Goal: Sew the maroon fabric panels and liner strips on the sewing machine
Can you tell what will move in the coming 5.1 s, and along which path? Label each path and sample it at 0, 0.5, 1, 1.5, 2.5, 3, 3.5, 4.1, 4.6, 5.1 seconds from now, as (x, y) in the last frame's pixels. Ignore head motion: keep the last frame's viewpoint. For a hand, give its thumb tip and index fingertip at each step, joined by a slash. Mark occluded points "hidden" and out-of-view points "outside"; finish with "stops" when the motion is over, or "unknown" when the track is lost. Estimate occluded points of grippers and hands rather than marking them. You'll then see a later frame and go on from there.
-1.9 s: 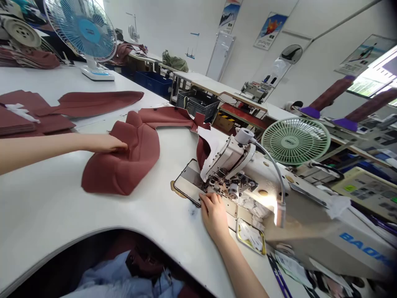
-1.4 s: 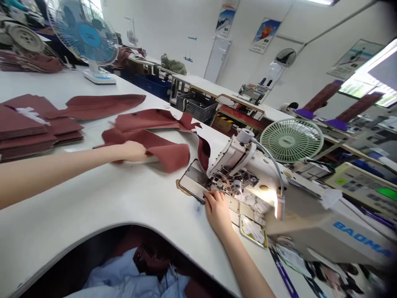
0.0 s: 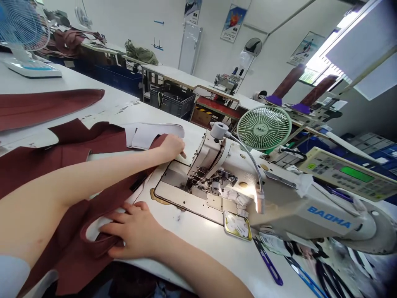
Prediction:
large maroon fabric panel with white backing: (78, 203) (64, 203) (82, 195) (83, 194) (119, 183) (136, 175) (137, 175) (137, 175) (139, 175) (144, 172)
left hand: (186, 151)/(183, 149) (132, 100)/(142, 104) unknown
right hand: (104, 250)/(100, 229) (110, 250)/(106, 227) (131, 231)/(126, 213) (172, 195)/(168, 186) (173, 212)/(172, 201) (185, 204)/(182, 200) (187, 202)/(183, 199) (186, 205)/(183, 203) (183, 210)/(183, 206) (181, 211)/(180, 205)

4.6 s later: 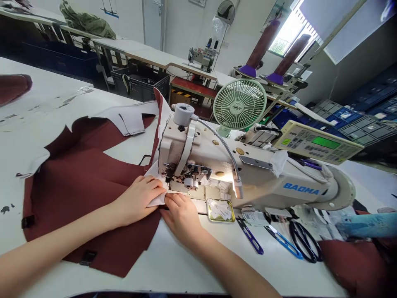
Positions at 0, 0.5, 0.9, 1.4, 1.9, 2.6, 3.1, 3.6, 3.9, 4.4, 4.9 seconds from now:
large maroon fabric panel with white backing: (94, 184) (102, 179) (107, 173) (110, 170) (113, 165) (114, 161) (114, 161) (114, 158) (114, 159) (114, 157) (115, 154)
left hand: (157, 199)/(164, 197) (161, 193)/(168, 192) (158, 192)/(169, 191) (157, 187)/(167, 187) (159, 185)/(167, 186) (161, 182)/(166, 185) (163, 184)/(165, 188) (162, 180)/(165, 184) (161, 183)/(161, 188) (161, 184)/(161, 190) (158, 181)/(162, 184)
right hand: (162, 209)/(161, 205) (160, 210)/(158, 204) (159, 210)/(156, 200) (161, 208)/(157, 201) (161, 208)/(156, 203) (157, 209)/(156, 195) (155, 208)/(158, 191) (157, 209)/(155, 195) (159, 206)/(157, 193) (160, 205)/(157, 194) (158, 203)/(159, 187)

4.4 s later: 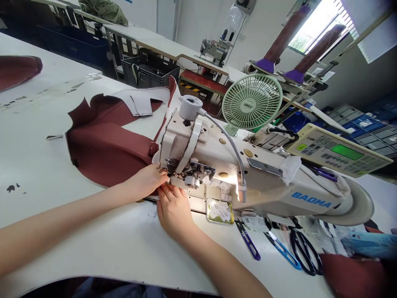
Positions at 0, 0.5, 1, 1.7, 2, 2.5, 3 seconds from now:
large maroon fabric panel with white backing: (117, 147) (117, 144) (113, 145) (112, 144) (111, 138) stops
left hand: (161, 179)/(161, 185) (159, 176)/(162, 179) (158, 177)/(161, 181) (162, 170)/(161, 173) (162, 165)/(159, 169) (164, 167)/(163, 168) (164, 166)/(164, 163)
right hand: (159, 200)/(157, 188) (157, 198)/(159, 182) (155, 200)/(158, 183) (155, 203)/(148, 197) stops

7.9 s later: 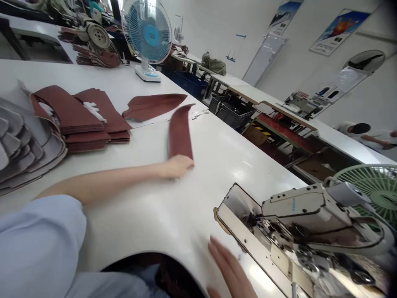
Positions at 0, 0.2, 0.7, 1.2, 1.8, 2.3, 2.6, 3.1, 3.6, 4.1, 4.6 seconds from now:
long curved maroon fabric strip: (181, 139) (203, 174) (212, 177) (223, 188) (240, 190) (243, 184) stops
short maroon strip with grey backing: (69, 108) (69, 108) (66, 103) (220, 179) (244, 202) (246, 200) (249, 200) stops
left hand: (193, 171)/(195, 169) (192, 192)/(205, 182) (93, 127)/(97, 123) (221, 192)/(213, 201) (229, 237)/(249, 237) (235, 235)/(250, 233) (236, 235)/(250, 232) (239, 236)/(251, 233) (240, 236)/(254, 235) (239, 232)/(250, 233) (236, 230)/(246, 239)
right hand: (210, 270)/(210, 244) (191, 208)/(189, 186) (200, 212)/(195, 196) (225, 249)/(210, 227) (236, 252)/(232, 251) (237, 251)/(232, 242) (239, 251)/(232, 241) (244, 255)/(236, 243) (247, 258)/(240, 249) (246, 254)/(240, 244) (247, 266)/(242, 270)

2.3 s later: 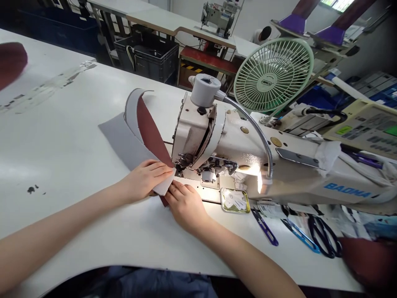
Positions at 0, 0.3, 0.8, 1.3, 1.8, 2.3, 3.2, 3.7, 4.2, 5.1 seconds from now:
long curved maroon fabric strip: (149, 132) (149, 132) (146, 132) (148, 131) (148, 129) (149, 130) (156, 117) (161, 111) (162, 110) (165, 108)
short maroon strip with grey backing: (133, 151) (136, 150) (135, 153) (136, 152) (138, 150) (139, 151) (146, 144) (145, 139) (145, 138) (144, 136)
left hand: (161, 186)/(174, 175) (162, 185)/(174, 174) (165, 184)/(177, 173) (167, 184)/(180, 173) (166, 180)/(178, 174) (162, 181)/(175, 181) (172, 176)/(178, 179) (172, 171)/(175, 176) unknown
right hand: (168, 197)/(162, 193) (168, 197)/(162, 192) (174, 196)/(167, 191) (177, 197)/(172, 193) (177, 193)/(172, 188) (180, 201)/(179, 207) (175, 197)/(173, 185) (174, 189)/(173, 178) (178, 188)/(175, 178) (221, 178)/(218, 179)

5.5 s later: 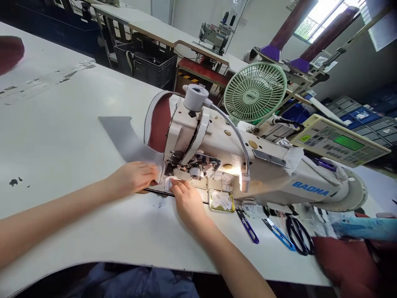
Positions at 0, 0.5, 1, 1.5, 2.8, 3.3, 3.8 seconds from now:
long curved maroon fabric strip: (159, 124) (159, 130) (150, 136) (150, 136) (154, 127) (154, 125) (156, 119)
short maroon strip with grey backing: (131, 147) (128, 152) (115, 160) (120, 158) (129, 145) (132, 147) (135, 140)
small white label: (169, 182) (166, 183) (167, 180) (167, 181) (170, 172) (169, 175) hidden
left hand: (152, 178)/(159, 179) (154, 188)/(161, 186) (153, 191)/(164, 186) (154, 191)/(166, 186) (159, 176)/(169, 172) (161, 185)/(163, 186) (162, 173)/(167, 175)
right hand: (176, 191)/(169, 190) (169, 188)/(167, 184) (167, 189)/(166, 185) (166, 192)/(167, 187) (174, 182)/(169, 173) (170, 188)/(166, 187) (171, 185)/(167, 177)

